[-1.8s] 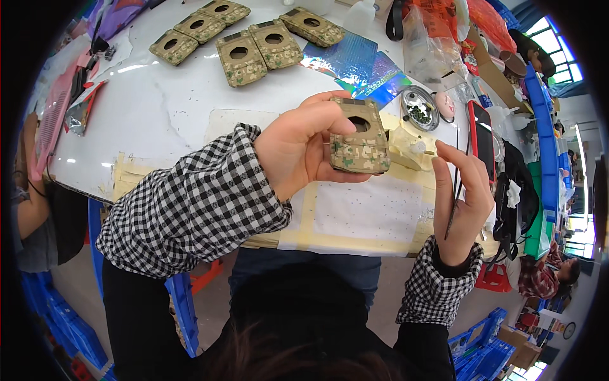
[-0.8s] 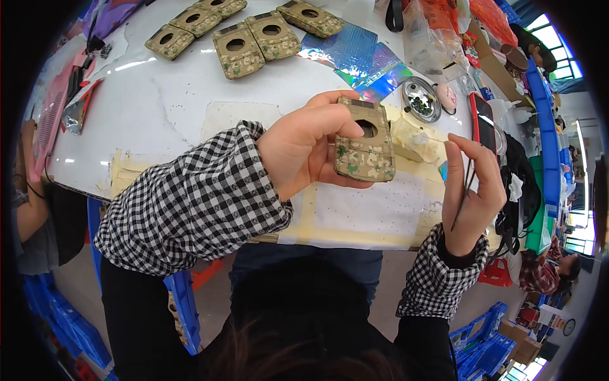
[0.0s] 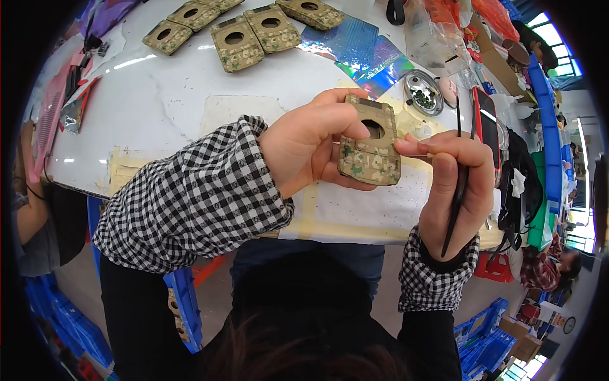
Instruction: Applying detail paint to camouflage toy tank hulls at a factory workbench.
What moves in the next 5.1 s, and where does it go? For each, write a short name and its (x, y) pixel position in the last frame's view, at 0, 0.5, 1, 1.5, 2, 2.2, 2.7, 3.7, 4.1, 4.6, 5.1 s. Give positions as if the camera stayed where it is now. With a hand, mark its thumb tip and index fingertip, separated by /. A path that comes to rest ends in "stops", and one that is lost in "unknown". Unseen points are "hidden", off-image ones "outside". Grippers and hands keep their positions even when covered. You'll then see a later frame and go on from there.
black tweezers: (461, 181) (459, 181) (486, 181) (454, 165) (462, 212) (457, 211) (453, 210) (455, 211) (453, 211) (458, 211) (472, 195)
thin applicator stick: (420, 156) (420, 155) (459, 146) (432, 136) stops
left hand: (361, 124)/(371, 99) (362, 124)/(371, 100) (364, 126)/(370, 99) (357, 118)/(367, 93) (355, 120)/(364, 95) (355, 119)/(363, 95) (354, 121)/(366, 95) (356, 123)/(366, 95) (357, 123)/(367, 95) (358, 124)/(367, 95) (366, 138)/(368, 101)
right hand: (443, 150)/(434, 145) (431, 149)/(431, 146) (473, 143)/(470, 141) (441, 137)/(452, 123) (449, 200)/(445, 188) (442, 200)/(435, 193) (437, 198)/(431, 194) (440, 199)/(433, 194) (438, 199)/(431, 194) (444, 199)/(436, 194) (437, 190)/(429, 175)

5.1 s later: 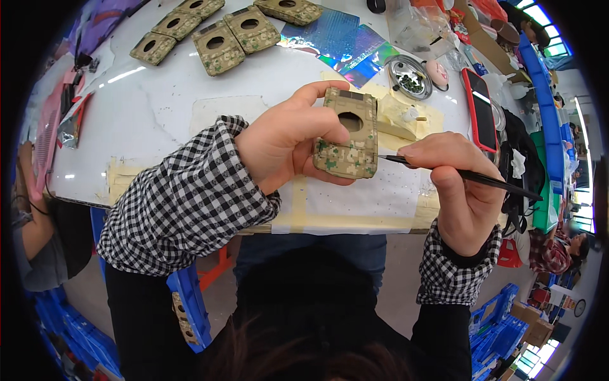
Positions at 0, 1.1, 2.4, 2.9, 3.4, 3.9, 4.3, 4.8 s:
black tweezers: (463, 174) (454, 167) (448, 169) (455, 166) (454, 163) (391, 297) (400, 299) (431, 251)
left hand: (347, 125)/(350, 90) (349, 136)/(350, 97) (354, 140)/(351, 94) (354, 142)/(352, 94) (351, 129)/(352, 90) (337, 113)/(346, 83) (337, 114)/(347, 84) (338, 130)/(337, 75)
right hand: (425, 172)/(415, 158) (409, 165)/(398, 149) (407, 170)/(398, 147) (423, 165)/(406, 144) (439, 163)/(417, 138) (364, 380)/(371, 323) outside/(381, 331) (390, 306)/(415, 250)

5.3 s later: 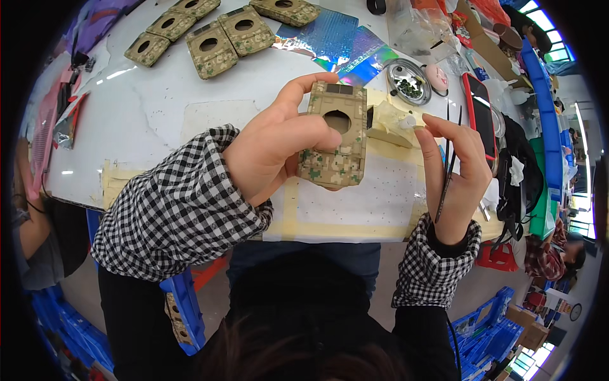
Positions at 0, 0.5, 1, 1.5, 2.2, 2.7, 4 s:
camouflage toy tank hull: (334, 134) (336, 142) (337, 144) (339, 145) (316, 107) (309, 96) (315, 98)
black tweezers: (447, 167) (471, 185) (439, 173) (444, 174) (450, 169) (395, 192) (373, 171)
thin applicator stick: (418, 128) (423, 156) (392, 154) (396, 154) (418, 126) stops
left hand: (333, 136)/(336, 86) (337, 138)/(347, 94) (336, 143)/(349, 97) (338, 142)/(350, 96) (312, 98)/(309, 66) (303, 85)/(296, 57) (308, 86)/(300, 59)
right hand: (423, 133)/(434, 124) (437, 154)/(443, 146) (412, 148)/(407, 141) (423, 145)/(415, 140) (436, 129)/(452, 105) (356, 195)/(360, 174) (335, 173)/(334, 165)

